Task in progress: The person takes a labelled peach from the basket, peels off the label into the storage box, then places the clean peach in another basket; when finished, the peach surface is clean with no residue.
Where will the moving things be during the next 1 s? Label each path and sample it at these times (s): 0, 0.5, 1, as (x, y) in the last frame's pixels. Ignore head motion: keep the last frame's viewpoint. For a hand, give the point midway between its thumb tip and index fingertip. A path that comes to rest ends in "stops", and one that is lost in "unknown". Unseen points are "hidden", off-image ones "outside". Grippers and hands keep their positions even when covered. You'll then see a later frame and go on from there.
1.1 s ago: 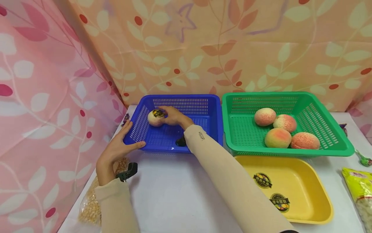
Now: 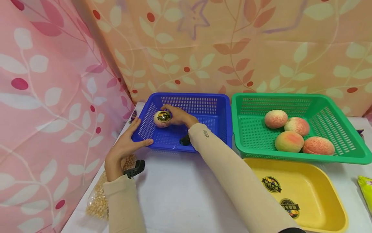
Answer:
pale yellow peach: (162, 119) (165, 121) (180, 119)
round black and gold label: (164, 116) (165, 119) (179, 116)
right hand: (161, 118) (164, 121) (179, 117)

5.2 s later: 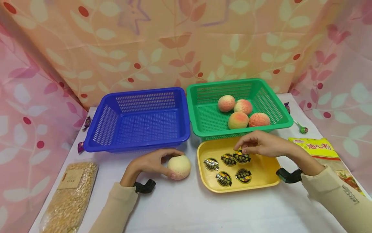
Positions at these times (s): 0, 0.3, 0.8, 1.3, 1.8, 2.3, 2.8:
pale yellow peach: (179, 167) (179, 167) (180, 167) (180, 168) (202, 142) (221, 106) (221, 110)
left hand: (179, 167) (179, 167) (180, 166) (180, 169) (201, 142) (223, 105) (222, 111)
right hand: (238, 153) (242, 155) (243, 156) (250, 150) (270, 112) (275, 109) unknown

